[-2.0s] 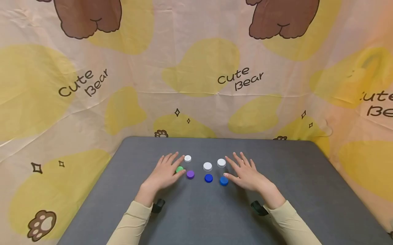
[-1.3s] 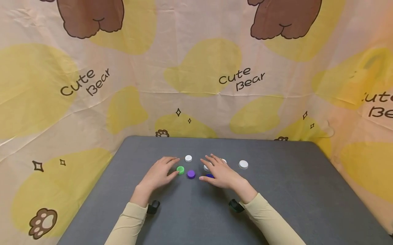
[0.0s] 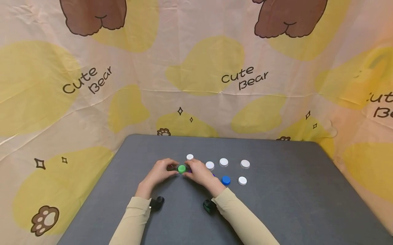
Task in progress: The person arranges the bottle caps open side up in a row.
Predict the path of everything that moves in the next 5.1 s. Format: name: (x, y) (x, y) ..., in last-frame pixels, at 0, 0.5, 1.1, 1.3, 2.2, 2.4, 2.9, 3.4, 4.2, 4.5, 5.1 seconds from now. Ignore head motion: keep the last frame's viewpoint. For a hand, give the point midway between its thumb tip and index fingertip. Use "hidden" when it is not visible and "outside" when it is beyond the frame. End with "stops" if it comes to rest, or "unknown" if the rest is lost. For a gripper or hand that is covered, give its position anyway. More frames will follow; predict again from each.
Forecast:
green bottle cap: (182, 169) (182, 169) (182, 169) (182, 169) (179, 171) (178, 174) (175, 179) (173, 181) (171, 185) (171, 187) (167, 185)
left hand: (176, 169) (178, 170) (178, 170) (178, 170) (176, 172) (175, 175) (171, 181) (169, 183) (167, 185) (167, 187) (163, 187)
right hand: (181, 169) (180, 171) (180, 170) (180, 170) (177, 172) (175, 175) (172, 180) (171, 183) (170, 184) (170, 185) (165, 187)

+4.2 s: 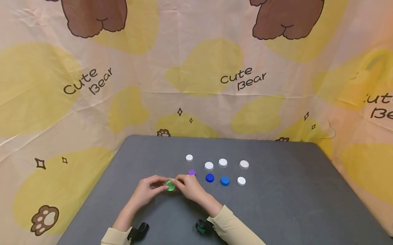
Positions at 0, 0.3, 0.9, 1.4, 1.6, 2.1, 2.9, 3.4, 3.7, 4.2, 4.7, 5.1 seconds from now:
green bottle cap: (170, 185) (170, 187) (166, 185) (164, 189) (162, 189) (157, 192) (154, 194) stops
left hand: (166, 185) (166, 187) (162, 187) (160, 190) (158, 190) (152, 193) (148, 194) (148, 195) (147, 195) (147, 194) (161, 181) (173, 175)
right hand: (170, 184) (169, 185) (164, 187) (162, 191) (161, 192) (156, 194) (154, 195) (153, 196) (153, 196) (152, 196) (165, 184) (178, 177)

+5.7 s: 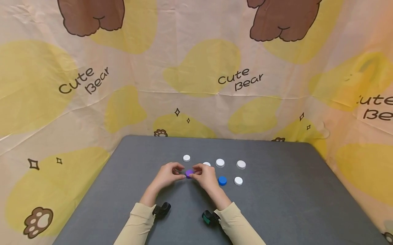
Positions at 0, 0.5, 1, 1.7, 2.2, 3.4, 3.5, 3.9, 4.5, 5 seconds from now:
purple bottle cap: (189, 174) (189, 173) (188, 174) (188, 173) (187, 174) (183, 181) (183, 182) (182, 182) (180, 183) (179, 185)
left hand: (182, 173) (186, 174) (186, 175) (185, 174) (185, 177) (181, 184) (180, 184) (178, 184) stops
right hand: (189, 172) (189, 173) (188, 175) (187, 174) (186, 176) (182, 183) (181, 184) stops

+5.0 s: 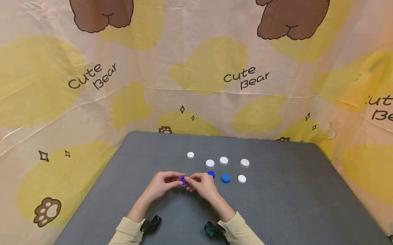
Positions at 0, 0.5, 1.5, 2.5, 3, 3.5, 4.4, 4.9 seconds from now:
purple bottle cap: (183, 181) (182, 182) (176, 181) (170, 190) (169, 192) (169, 193) stops
left hand: (180, 180) (180, 182) (173, 182) (167, 191) (166, 193) (166, 194) (166, 181) (174, 165)
right hand: (183, 181) (182, 181) (174, 184) (169, 193) (168, 194) (169, 195) (176, 181) (185, 163)

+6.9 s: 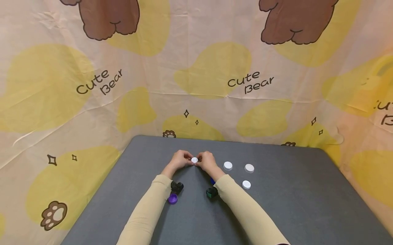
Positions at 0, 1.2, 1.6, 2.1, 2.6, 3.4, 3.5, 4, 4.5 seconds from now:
small white bottle cap: (195, 160) (194, 160) (193, 163) (193, 169) (193, 176) (192, 185) (192, 186) (190, 189) (190, 189)
left hand: (192, 161) (191, 161) (191, 165) (191, 171) (192, 178) (190, 187) (189, 189) (188, 192) (188, 192)
right hand: (193, 162) (192, 162) (191, 165) (191, 171) (191, 178) (190, 187) (190, 188) stops

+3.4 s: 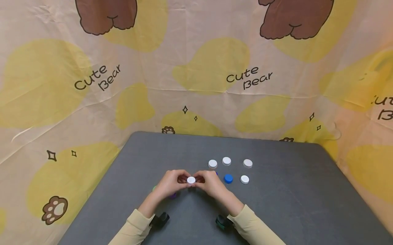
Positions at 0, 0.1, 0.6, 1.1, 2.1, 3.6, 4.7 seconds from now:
small white bottle cap: (191, 180) (191, 181) (189, 184) (189, 184) (189, 187) (188, 192) (187, 194)
left hand: (189, 183) (188, 184) (187, 187) (187, 187) (187, 189) (186, 194) (185, 196)
right hand: (189, 182) (189, 183) (188, 186) (188, 186) (188, 187) (187, 195) (187, 197)

